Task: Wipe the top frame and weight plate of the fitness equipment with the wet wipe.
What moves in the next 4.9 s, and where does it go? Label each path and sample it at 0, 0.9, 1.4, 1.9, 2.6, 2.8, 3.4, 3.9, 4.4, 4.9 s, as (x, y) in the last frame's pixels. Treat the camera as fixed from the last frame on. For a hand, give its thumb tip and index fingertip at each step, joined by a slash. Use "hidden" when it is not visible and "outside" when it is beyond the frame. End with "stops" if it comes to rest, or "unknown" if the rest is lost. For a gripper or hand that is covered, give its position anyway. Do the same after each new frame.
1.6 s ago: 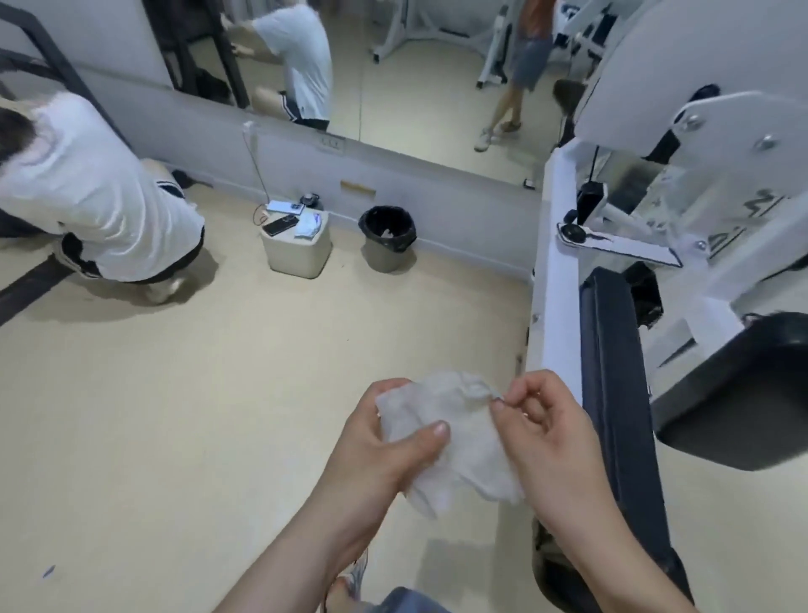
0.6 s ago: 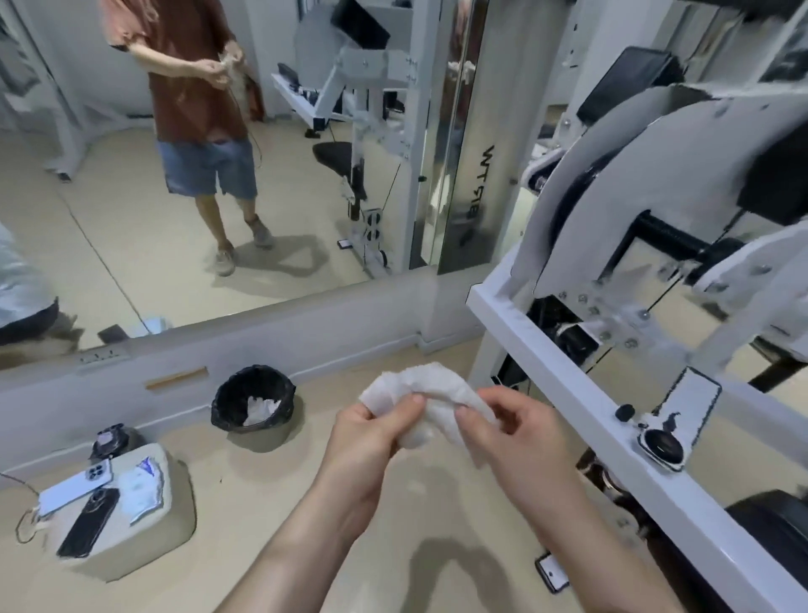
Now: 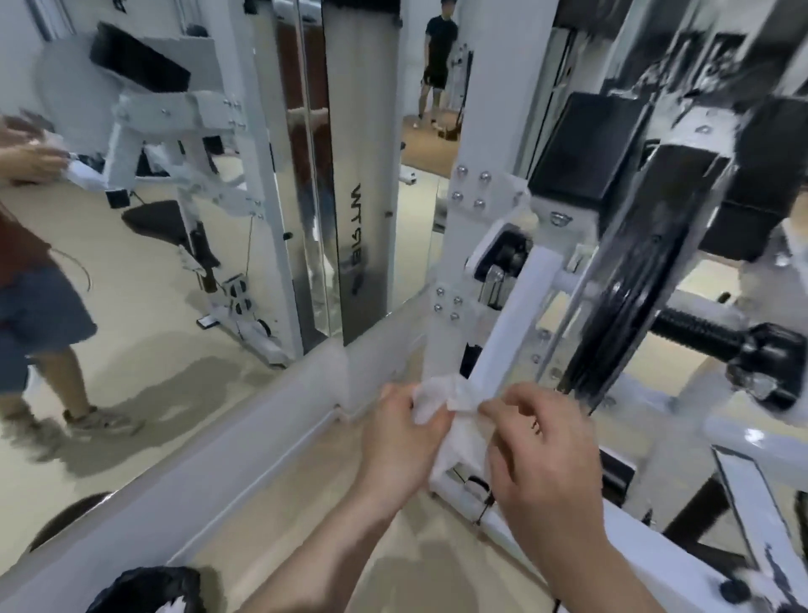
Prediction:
white wet wipe: (454, 417) (488, 404) (498, 443) (569, 528) (616, 535) (615, 527) (635, 548) (678, 596) outside outside
left hand: (449, 404)/(453, 409) (458, 332)/(469, 336) (445, 393)/(473, 383) (449, 446)/(499, 464) (523, 513)/(573, 483) (546, 522)/(595, 497) (560, 534)/(612, 521) (587, 570)/(653, 554) outside outside
right hand: (512, 429)/(489, 410) (431, 401)/(471, 373) (442, 432)/(495, 430) (512, 505)/(555, 491) (631, 594)/(676, 556) (558, 542)/(580, 502) (694, 609)/(661, 560) outside outside outside

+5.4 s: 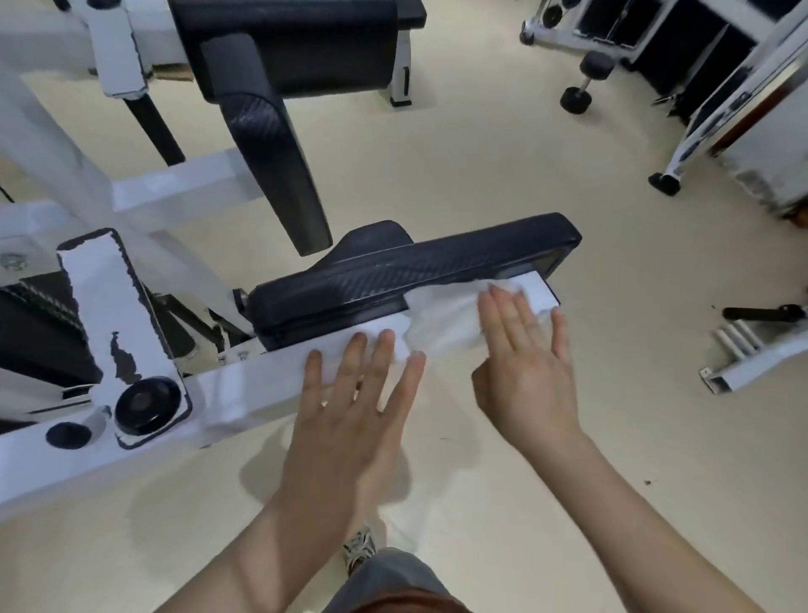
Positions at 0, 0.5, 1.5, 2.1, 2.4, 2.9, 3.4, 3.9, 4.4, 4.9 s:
white wet wipe: (454, 316) (378, 344) (129, 325) (103, 351) (126, 345) (121, 288) (77, 255) (89, 264) (84, 281) (55, 278)
left hand: (363, 419)/(395, 354) (357, 415)/(358, 360) (134, 375)/(127, 318) (39, 398)/(74, 388) (108, 343)/(112, 337) (74, 268)/(73, 275) (64, 238)/(65, 225) (63, 227)/(87, 216) (43, 255)/(32, 244) (56, 298)/(68, 288)
right hand: (502, 372)/(495, 300) (426, 385)/(391, 350) (125, 372)/(130, 366) (171, 295)/(172, 293) (98, 344)/(134, 351) (87, 252)/(142, 240) (35, 306)/(100, 252) (67, 277)/(115, 238) (85, 248)/(86, 249) (55, 302)/(67, 315)

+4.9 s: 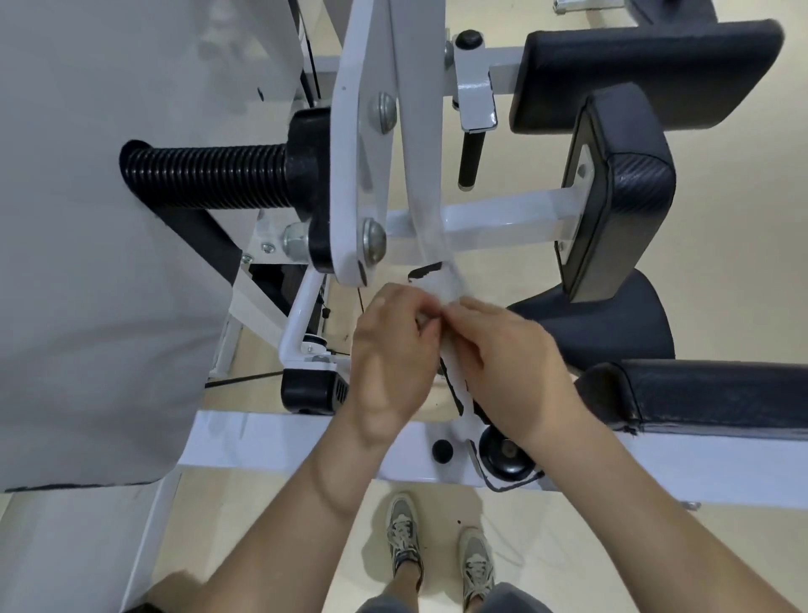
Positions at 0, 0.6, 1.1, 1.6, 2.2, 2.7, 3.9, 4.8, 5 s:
white wet wipe: (442, 303) (344, 430) (300, 346) (302, 333) (297, 254) (303, 278) (311, 381) (198, 433) (182, 454)
left hand: (432, 318)/(442, 311) (294, 433)/(311, 417) (312, 356)/(306, 363) (311, 336)/(301, 323) (298, 342)/(311, 349) (310, 356)/(308, 360) (290, 425)/(286, 359) (196, 558)/(202, 449) (151, 554)/(157, 457)
right hand: (453, 331)/(439, 336) (366, 418)/(345, 391) (336, 325)/(315, 328) (281, 319)/(303, 318) (298, 289)/(267, 283) (302, 307)/(282, 297) (331, 386)/(305, 384) (260, 489)/(240, 439) (244, 500)/(215, 446)

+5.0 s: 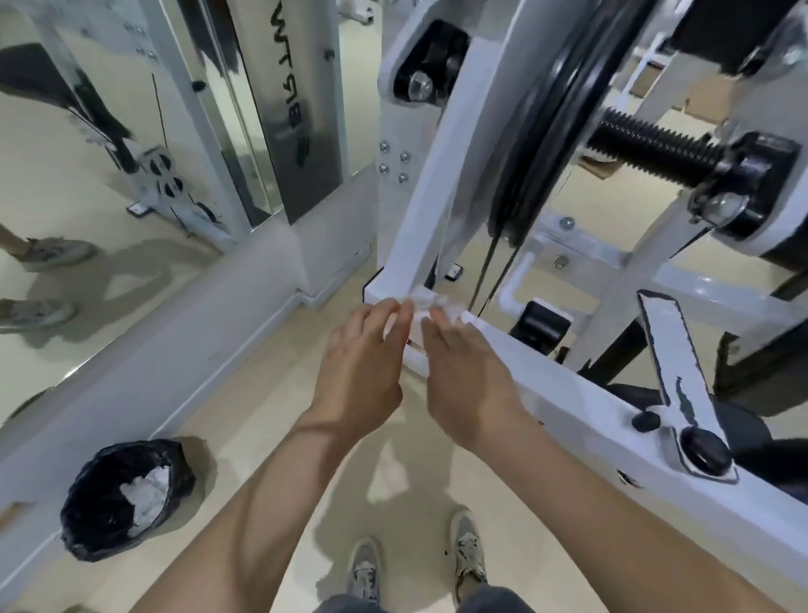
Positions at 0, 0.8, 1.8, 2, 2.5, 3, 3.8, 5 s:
white wet wipe: (423, 319) (511, 352) (561, 361) (608, 379) (511, 352) (605, 408) (737, 467) outside
left hand: (372, 371)/(402, 311) (496, 386)/(500, 366) (524, 387)/(553, 365) (571, 383)/(587, 370) (461, 348)/(502, 335) (551, 415)/(597, 399) (593, 460)/(640, 459) (807, 602)/outside
right hand: (447, 376)/(440, 328) (521, 376)/(512, 354) (600, 470)/(568, 415) (570, 527)/(566, 481) (483, 385)/(478, 382) (534, 429)/(526, 421) (697, 510)/(732, 489) outside

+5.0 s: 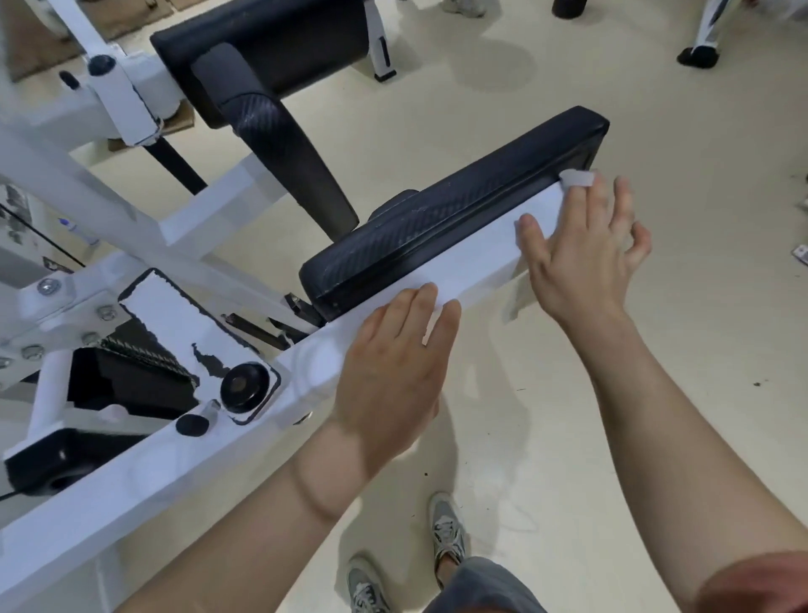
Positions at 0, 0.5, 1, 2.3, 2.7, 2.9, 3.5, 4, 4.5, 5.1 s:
white wet wipe: (577, 181) (474, 292) (427, 331) (60, 574) outside outside outside outside outside outside
left hand: (412, 360)/(436, 310) (380, 390)/(406, 358) (370, 438)/(391, 398) outside/(42, 602) outside outside outside outside outside (28, 571)/outside
right hand: (534, 217)/(570, 191) (451, 345)/(473, 291) (428, 340)/(429, 321) (95, 539)/(69, 528) outside outside outside outside outside (2, 605)/(18, 594)

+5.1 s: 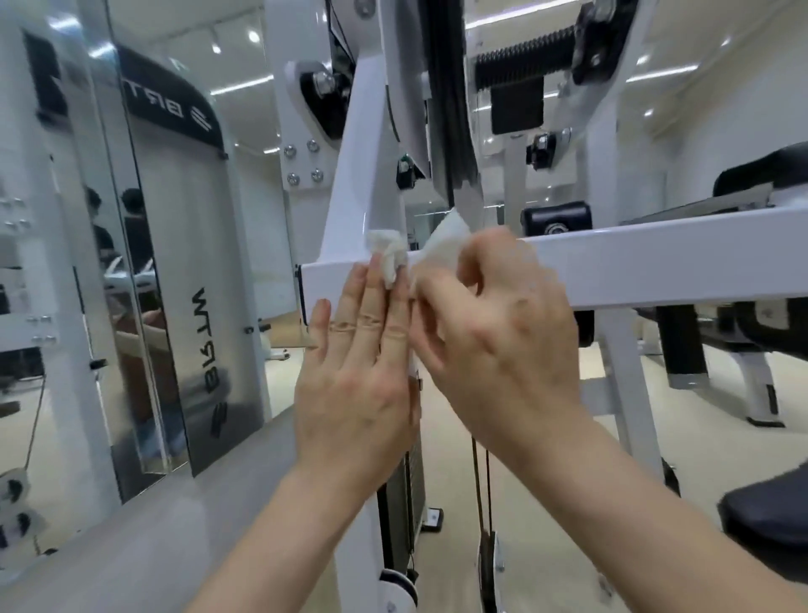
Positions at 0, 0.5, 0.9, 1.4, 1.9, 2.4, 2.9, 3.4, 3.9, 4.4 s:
white wet wipe: (417, 250) (482, 242) (382, 250) (627, 219) outside outside (461, 285) (525, 252) (653, 207) outside
left hand: (397, 348)/(381, 268) (461, 377)/(467, 277) (389, 358)/(369, 274) (611, 272)/(640, 239) outside outside (452, 298)/(445, 279) (495, 301)/(517, 254) (681, 318)/(672, 221) outside
right hand: (428, 283)/(439, 290) (517, 341)/(518, 257) (413, 359)/(408, 283) (638, 279)/(616, 223) outside outside (522, 279)/(493, 232) (583, 284)/(560, 236) (679, 284)/(691, 185) outside

